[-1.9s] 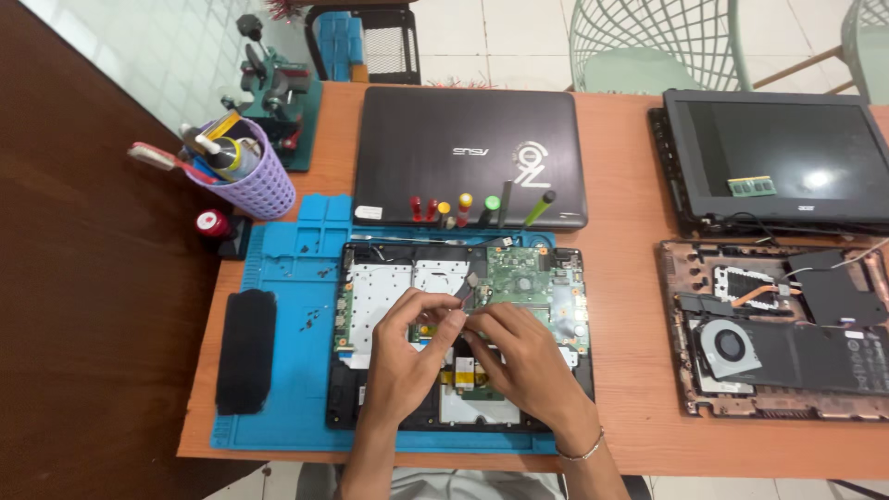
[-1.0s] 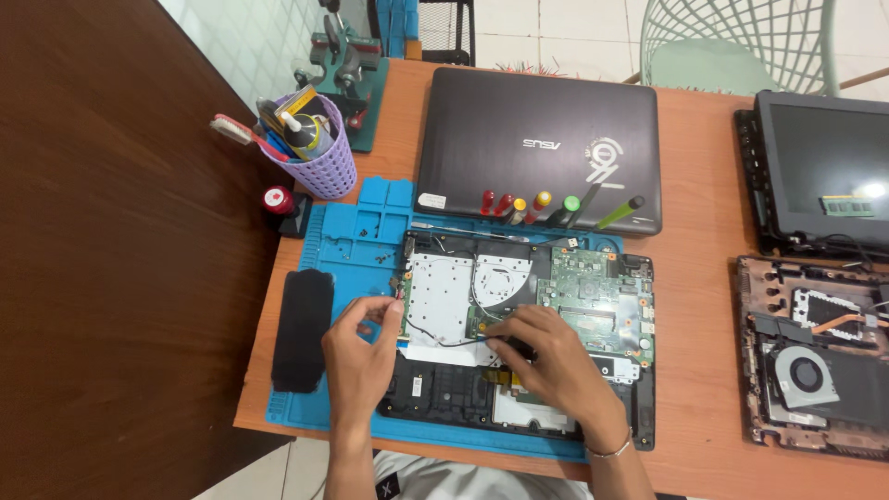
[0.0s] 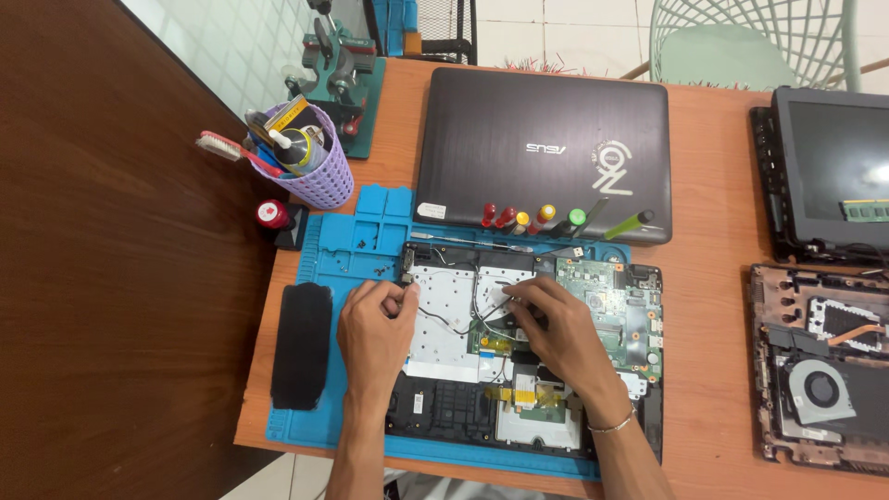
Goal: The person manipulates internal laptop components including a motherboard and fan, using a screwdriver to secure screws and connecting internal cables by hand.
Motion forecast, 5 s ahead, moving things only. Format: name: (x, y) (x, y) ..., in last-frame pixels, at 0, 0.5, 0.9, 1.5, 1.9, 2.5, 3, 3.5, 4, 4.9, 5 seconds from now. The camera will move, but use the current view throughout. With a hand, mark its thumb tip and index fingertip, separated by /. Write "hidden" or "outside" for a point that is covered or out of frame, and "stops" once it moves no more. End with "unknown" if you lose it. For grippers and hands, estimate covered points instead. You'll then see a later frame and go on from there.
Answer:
left hand: (416, 289)/(403, 309) (416, 290)/(400, 278) (418, 283)/(401, 282) (421, 282)/(403, 281) (416, 281)/(399, 285) (414, 279)/(397, 285) (402, 278)/(396, 274) (396, 281)/(403, 270) (395, 282)/(398, 273) (405, 281)/(404, 280) (407, 277)/(402, 275)

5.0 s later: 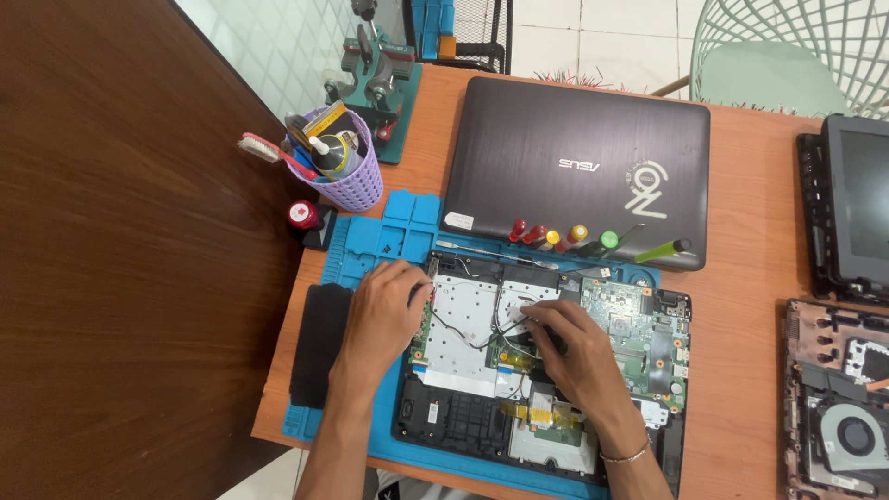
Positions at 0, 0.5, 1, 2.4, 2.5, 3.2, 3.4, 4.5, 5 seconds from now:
thin black cable with power jack connector: (476, 346) (475, 344) (476, 347) (481, 344) (482, 343) (490, 328) (485, 339) (477, 353) (478, 349)
right hand: (528, 329)/(523, 313) (529, 328)/(526, 312) (533, 334)/(527, 318) (537, 329)/(540, 318) (541, 327)/(543, 317) (560, 317)/(562, 311) (546, 323)/(546, 312) (529, 332)/(526, 319) (534, 329)/(532, 318)

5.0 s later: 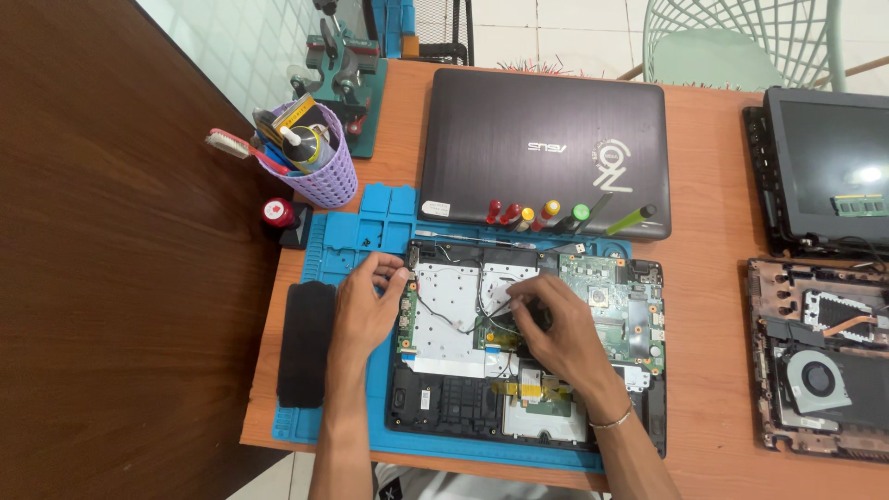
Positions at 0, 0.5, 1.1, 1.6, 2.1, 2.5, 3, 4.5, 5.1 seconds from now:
thin black cable with power jack connector: (463, 331) (460, 321) (452, 287) (451, 286) (452, 281) (456, 283) (457, 262) stops
left hand: (405, 270)/(400, 266) (407, 271)/(401, 267) (399, 269)/(401, 263) (427, 286)/(421, 268) (414, 279)/(413, 269) (409, 275)/(407, 262) (406, 271)/(406, 260) (413, 272)/(410, 265) (415, 272)/(416, 260)
right hand: (515, 305)/(512, 295) (453, 328)/(466, 295) (449, 295)/(461, 293) (448, 296)/(463, 297) (453, 291)/(460, 291) (453, 298)/(468, 285) (485, 281)/(484, 256) (479, 284)/(477, 267) (474, 278)/(472, 265)

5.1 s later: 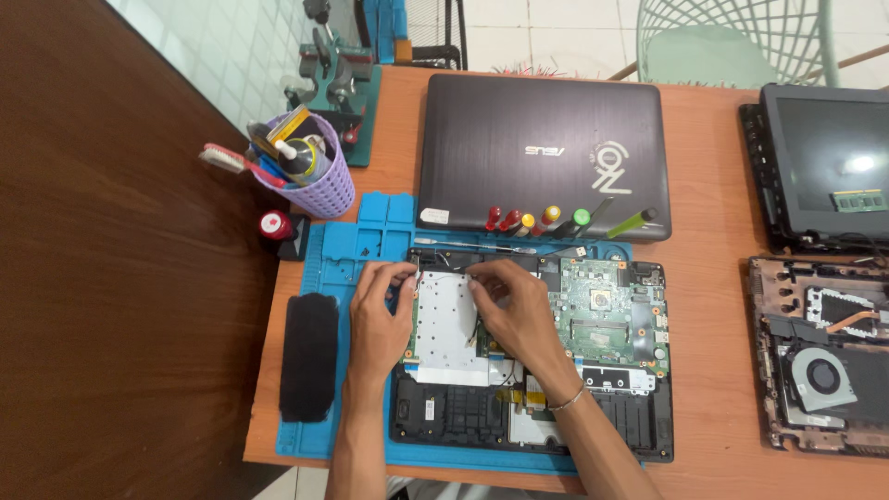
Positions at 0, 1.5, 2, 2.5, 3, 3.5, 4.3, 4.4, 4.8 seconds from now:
thin black cable with power jack connector: (458, 272) (441, 266) stops
right hand: (472, 286)/(470, 272) (444, 268)/(446, 261) (453, 271)/(451, 259) (452, 281)/(450, 272) (449, 285)/(446, 275) (448, 282)/(446, 272) (449, 268)/(448, 263) (449, 268)/(450, 263) (455, 275)/(450, 270)

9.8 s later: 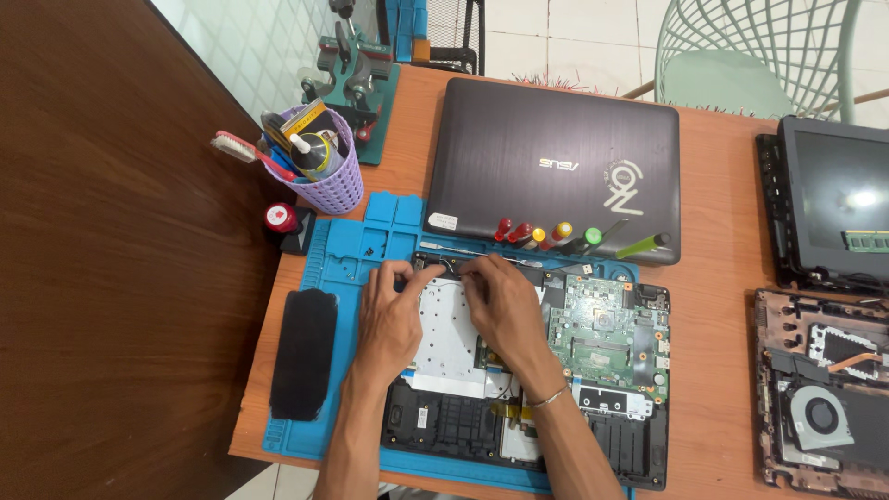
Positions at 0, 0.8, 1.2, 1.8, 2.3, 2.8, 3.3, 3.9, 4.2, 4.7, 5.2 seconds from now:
thin black cable with power jack connector: (458, 272) (462, 278) (462, 279) (467, 277) (467, 274) (474, 277) (476, 281) stops
left hand: (413, 297)/(438, 269) (415, 296)/(442, 268) (416, 295)/(446, 272) (417, 292)/(447, 273) (420, 291)/(452, 274) (423, 300)/(457, 276) (425, 302)/(456, 276) (435, 302)/(464, 277) (439, 306)/(471, 277) (443, 308)/(474, 276) (444, 299)/(471, 274)
right hand: (465, 281)/(467, 273) (473, 288)/(470, 281) (474, 293)/(470, 284) (475, 284)/(476, 276) (475, 277)/(478, 273) (483, 290)/(489, 273) (488, 315)/(491, 303) (495, 301)/(496, 294) (496, 292)/(498, 287) (491, 304)/(493, 294) (488, 306)/(489, 293)

